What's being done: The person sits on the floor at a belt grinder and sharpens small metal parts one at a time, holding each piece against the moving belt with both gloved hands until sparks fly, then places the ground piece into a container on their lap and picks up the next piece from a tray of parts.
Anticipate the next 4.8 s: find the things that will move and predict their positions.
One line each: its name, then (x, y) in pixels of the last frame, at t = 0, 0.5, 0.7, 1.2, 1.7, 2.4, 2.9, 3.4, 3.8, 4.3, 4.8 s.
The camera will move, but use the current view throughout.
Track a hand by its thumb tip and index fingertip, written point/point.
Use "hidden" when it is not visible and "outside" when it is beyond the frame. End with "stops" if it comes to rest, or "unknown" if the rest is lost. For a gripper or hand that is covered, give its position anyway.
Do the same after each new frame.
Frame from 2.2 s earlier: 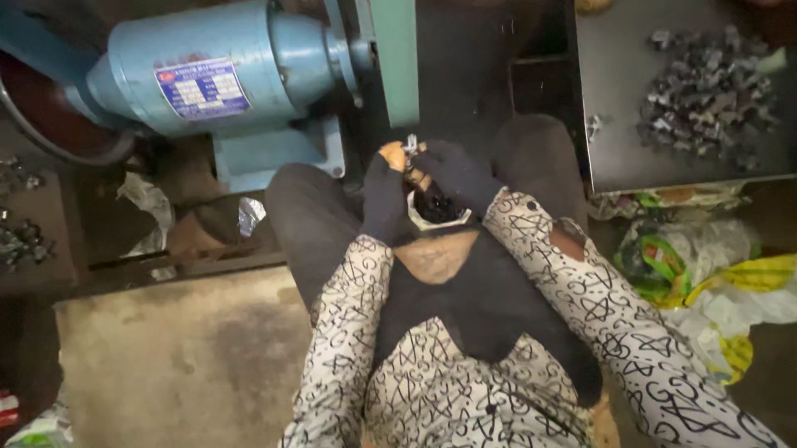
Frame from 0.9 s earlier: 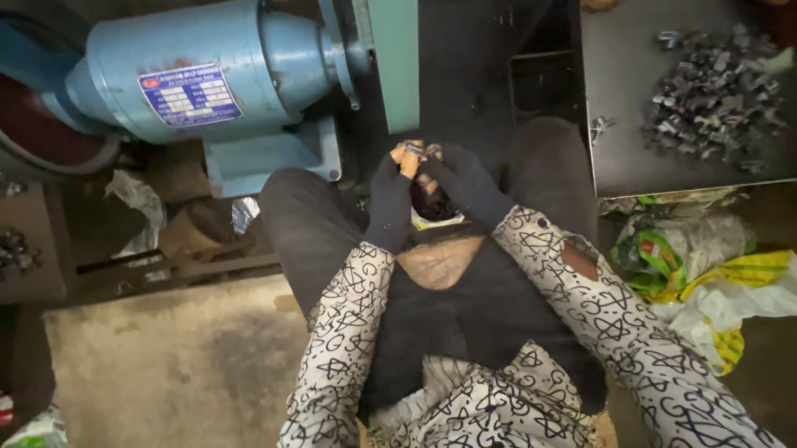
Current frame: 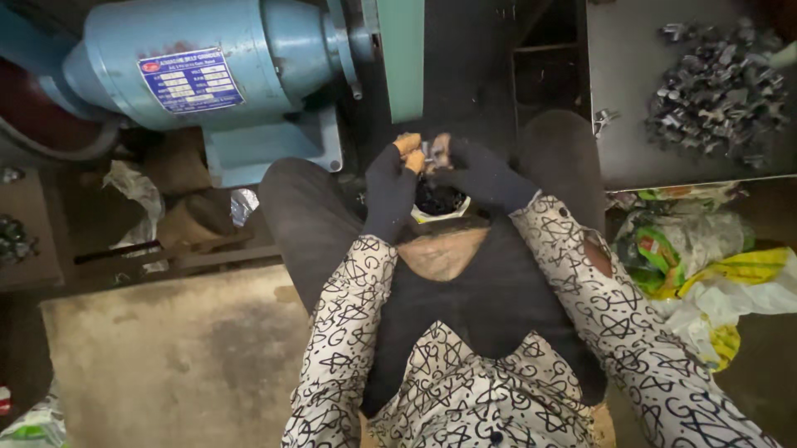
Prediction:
small metal part: (427, 153) (418, 130) (429, 125) hidden hidden hidden hidden hidden hidden hidden hidden
small metal part: (604, 119) (604, 119) (604, 119) (603, 119) (524, 125) (416, 134) (427, 126) (420, 145) (421, 127) (433, 149) (418, 131)
left hand: (419, 155)/(417, 140) (403, 148)/(398, 141) (409, 152)/(410, 144) (443, 207)/(442, 199) (395, 140)/(410, 132) (407, 143)/(406, 141) (421, 144)/(422, 148) (416, 149)/(422, 138) (409, 138)/(416, 140) (419, 148)/(422, 139) (406, 138)/(402, 143)
right hand: (433, 177)/(426, 161) (421, 140)/(419, 144) (435, 129)/(428, 132) (609, 127)/(604, 108) (438, 160)/(434, 151) (416, 147)/(418, 152) (428, 136)/(419, 134) (428, 156)/(420, 157) (428, 134)/(434, 133) (447, 155)/(441, 136) (421, 139)/(417, 143)

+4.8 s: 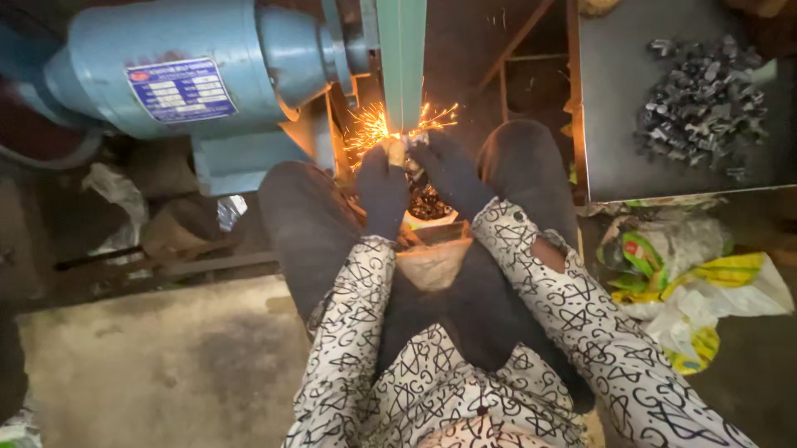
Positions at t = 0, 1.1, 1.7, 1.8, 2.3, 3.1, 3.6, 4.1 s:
small metal part: hidden hidden (412, 163) (409, 149) (413, 148) (416, 151) (423, 142) (422, 164)
left hand: (399, 146)/(395, 151) (442, 186)/(432, 180) (398, 154)/(409, 148) (393, 148)/(406, 148) (401, 155)/(401, 149) (408, 156)/(412, 147) (409, 152)/(413, 154) (410, 162)/(406, 147)
right hand: (415, 148)/(410, 151) (603, 61)/(617, 57) (409, 175)/(405, 185) (410, 165)/(403, 172) (416, 160)/(412, 161) (423, 163)/(416, 166) (430, 145)/(430, 148) (433, 178)/(423, 171)

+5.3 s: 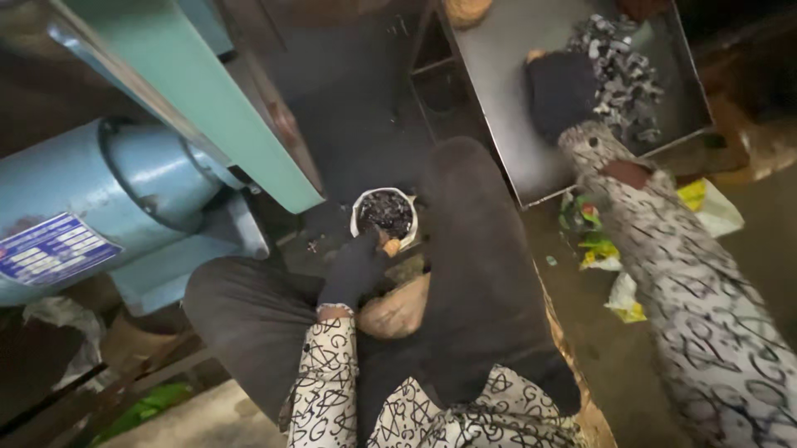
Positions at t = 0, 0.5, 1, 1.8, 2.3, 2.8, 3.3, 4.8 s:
small metal part: hidden hidden (326, 197) (344, 187) (339, 202) (350, 186) (343, 210) hidden
left hand: (389, 248)/(382, 244) (338, 208)/(349, 200) (323, 211)/(322, 197) (343, 210)/(345, 204) (326, 214)/(336, 202) (342, 199)/(344, 200) (329, 216)/(319, 204) (323, 216)/(329, 203)
right hand: (540, 80)/(541, 68) (360, 198)/(369, 189) (339, 214)/(330, 211) (354, 198)/(347, 201) (346, 210)/(340, 209) (358, 193)/(358, 196) (351, 214)/(346, 217) (349, 223)/(358, 214)

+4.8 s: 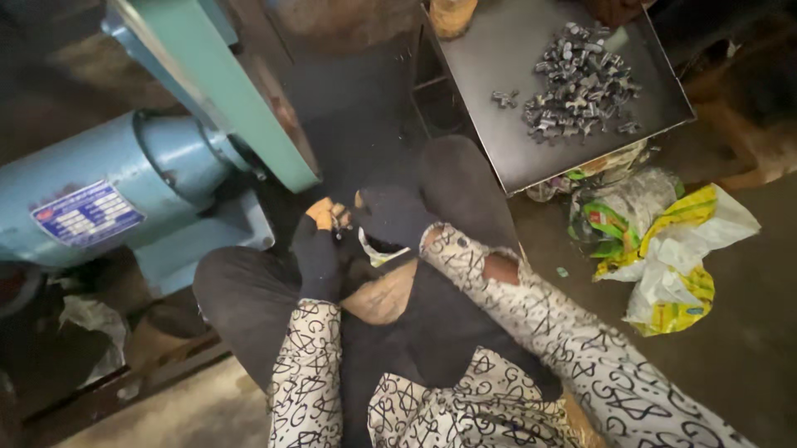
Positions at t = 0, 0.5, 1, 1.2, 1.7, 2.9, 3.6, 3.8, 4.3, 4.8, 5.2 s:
small metal part: (339, 224) (330, 193) (336, 197) (341, 185) (335, 198) (349, 204) (351, 180) (351, 178) (354, 260) hidden hidden
left hand: (325, 209)/(332, 198) (327, 206)/(333, 194) (330, 207)/(335, 201) (342, 202)/(354, 201) (327, 205)/(333, 195) (337, 206)/(334, 194) (336, 198)/(338, 199) (342, 199)/(333, 192) (345, 253)/(340, 222) (375, 259)/(365, 235) (389, 231)/(385, 217)
right hand: (348, 213)/(357, 207) (345, 205)/(337, 209) (344, 207)/(342, 208) (348, 196)/(342, 197) (347, 206)/(344, 205) (357, 212)/(346, 199) (356, 186)/(350, 187) (359, 184)/(355, 185) (377, 252)/(353, 241) (439, 208)/(430, 180) (476, 92)/(477, 88)

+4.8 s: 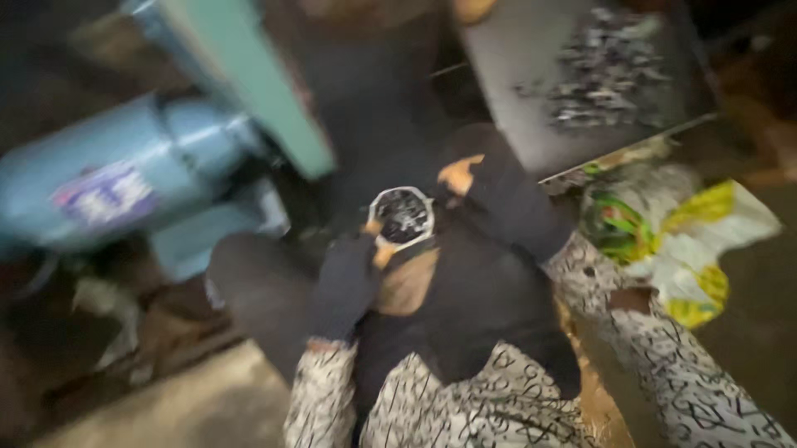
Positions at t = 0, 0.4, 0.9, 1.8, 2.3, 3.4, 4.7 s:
small metal part: (528, 91) hidden hidden (349, 186) (361, 173) (374, 182) hidden
left hand: (390, 250)/(381, 226) (404, 221)/(400, 207) (340, 213)/(343, 196) (345, 197)/(349, 191) (362, 199)/(363, 199) (360, 191)/(361, 181) (400, 234)/(392, 233)
right hand: (458, 200)/(450, 171) (496, 80)/(498, 76) (360, 227)/(354, 222) (358, 199)/(358, 203) (365, 184)/(355, 186) (385, 184)/(373, 172) (535, 99)/(542, 84)

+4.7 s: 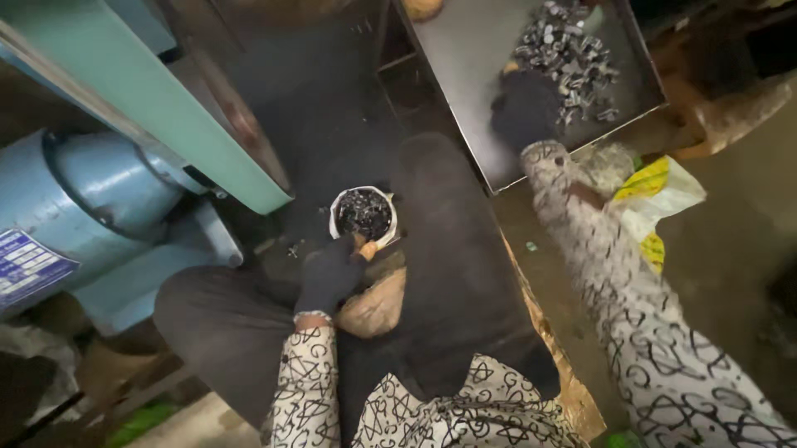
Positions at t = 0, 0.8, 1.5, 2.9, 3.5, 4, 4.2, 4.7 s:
small metal part: hidden (314, 235) (308, 200) (318, 189) (318, 211) (323, 186) (312, 189) hidden
left hand: (366, 247)/(358, 245) (293, 220)/(305, 205) (304, 214)/(301, 204) (310, 205)/(312, 202) (310, 219)/(301, 204) (308, 213)/(297, 200) (307, 211)/(310, 210) (367, 238)/(356, 228)
right hand: (493, 97)/(498, 81) (324, 237)/(323, 229) (317, 212)/(324, 212) (329, 190)/(331, 194) (327, 211)/(321, 214) (329, 191)/(320, 188) (331, 186)/(326, 172) (524, 66)/(540, 59)

